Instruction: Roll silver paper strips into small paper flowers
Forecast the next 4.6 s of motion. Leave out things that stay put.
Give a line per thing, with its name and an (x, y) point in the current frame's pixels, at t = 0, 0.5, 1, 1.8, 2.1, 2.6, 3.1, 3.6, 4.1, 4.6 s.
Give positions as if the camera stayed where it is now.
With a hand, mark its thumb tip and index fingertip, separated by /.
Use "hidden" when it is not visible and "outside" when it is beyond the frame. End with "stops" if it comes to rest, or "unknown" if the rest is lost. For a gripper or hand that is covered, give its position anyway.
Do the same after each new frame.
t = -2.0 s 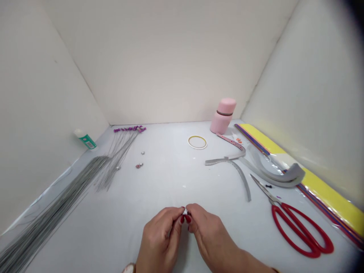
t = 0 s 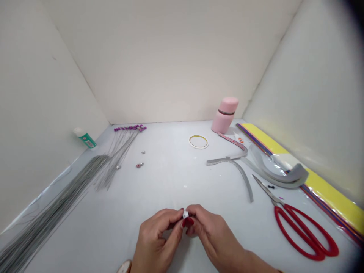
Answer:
small silver paper star: (185, 215) (185, 218) (187, 216) (185, 212) (184, 209) (182, 207) (183, 208) (183, 209) (185, 214) (184, 216)
left hand: (180, 224)/(189, 217) (181, 223)/(186, 227) (183, 222)/(191, 216) (176, 222)/(189, 207) (176, 215)/(188, 205) (177, 212)/(183, 208) (179, 213)/(185, 207) (179, 217)/(186, 212) (185, 221)/(191, 219) (183, 223)/(189, 222)
right hand: (192, 219)/(186, 225) (190, 223)/(184, 231) (189, 208)/(190, 220) (192, 219)/(184, 220) (192, 215)/(184, 215) (189, 214)/(181, 210) (191, 213)/(183, 211) (189, 215)/(183, 215) (189, 218)/(183, 221) (191, 219)/(182, 222)

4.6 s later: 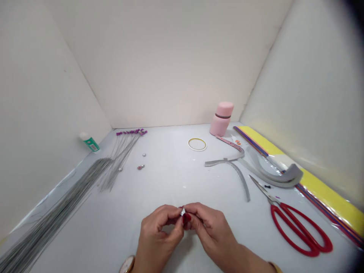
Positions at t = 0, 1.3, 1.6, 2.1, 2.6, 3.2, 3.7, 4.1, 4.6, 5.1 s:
left hand: (181, 219)/(187, 218) (179, 219)/(185, 218) (180, 222)/(185, 223) (179, 219)/(186, 217) (179, 220)/(186, 217) (177, 220)/(184, 223) (178, 219)/(184, 221) (179, 218)/(185, 222) (181, 209)/(183, 220) (178, 215)/(186, 212)
right hand: (189, 215)/(181, 218) (192, 218)/(182, 213) (192, 222)/(182, 221) (192, 217)/(181, 213) (191, 216)/(184, 214) (193, 220)/(184, 222) (191, 218)/(182, 217) (191, 218)/(181, 219) (187, 215)/(183, 223) (186, 208)/(185, 220)

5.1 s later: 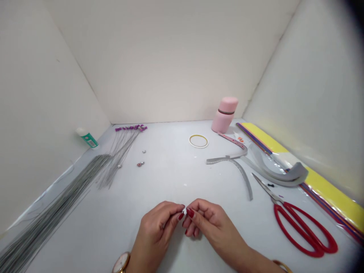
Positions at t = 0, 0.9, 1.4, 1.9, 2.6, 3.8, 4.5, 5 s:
left hand: (178, 215)/(187, 212) (179, 210)/(187, 210) (183, 213)/(186, 207) (185, 207)/(187, 211) (188, 207)/(186, 212) (189, 212)/(187, 207) (185, 212)/(190, 204) (186, 210)/(185, 204)
right hand: (187, 208)/(186, 220) (190, 214)/(182, 208) (188, 213)/(183, 215) (187, 209)/(182, 211) (191, 209)/(185, 214) (191, 211)/(187, 216) (191, 213)/(187, 219) (190, 211)/(186, 214)

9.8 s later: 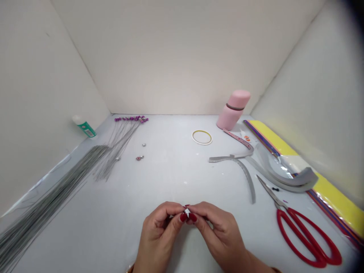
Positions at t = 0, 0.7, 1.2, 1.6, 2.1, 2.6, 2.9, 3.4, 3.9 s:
small silver paper star: (187, 212) (186, 210) (187, 214) (188, 211) (189, 216) (190, 216) (189, 220) (165, 203) (120, 173)
left hand: (186, 214)/(190, 215) (186, 210)/(186, 203) (187, 212)/(190, 215) (184, 210)/(187, 203) (186, 216)/(193, 211) (189, 214)/(190, 211) (187, 216)/(190, 210) (161, 197)/(166, 192) (160, 208)/(164, 190)
right hand: (195, 217)/(184, 213) (193, 214)/(184, 208) (192, 217)/(182, 216) (191, 204)/(189, 220) (190, 207)/(189, 225) (191, 205)/(189, 224) (189, 211)/(189, 225) (191, 206)/(184, 213) (186, 213)/(183, 223)

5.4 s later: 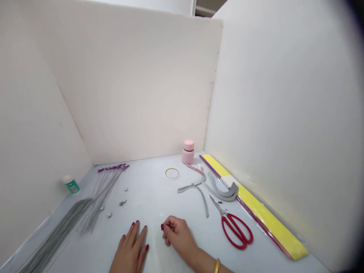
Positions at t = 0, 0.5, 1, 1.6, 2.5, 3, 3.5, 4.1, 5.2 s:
thin bunch of silver paper strips: (197, 187) (197, 187) (183, 204) (156, 238) (159, 238) (192, 188) (212, 183) (190, 187) (190, 187)
single silver paper strip: hidden hidden hidden hidden hidden (144, 232) (144, 229) (143, 225) (158, 217)
right hand: (162, 224)/(163, 232) (171, 215)/(167, 215) unknown

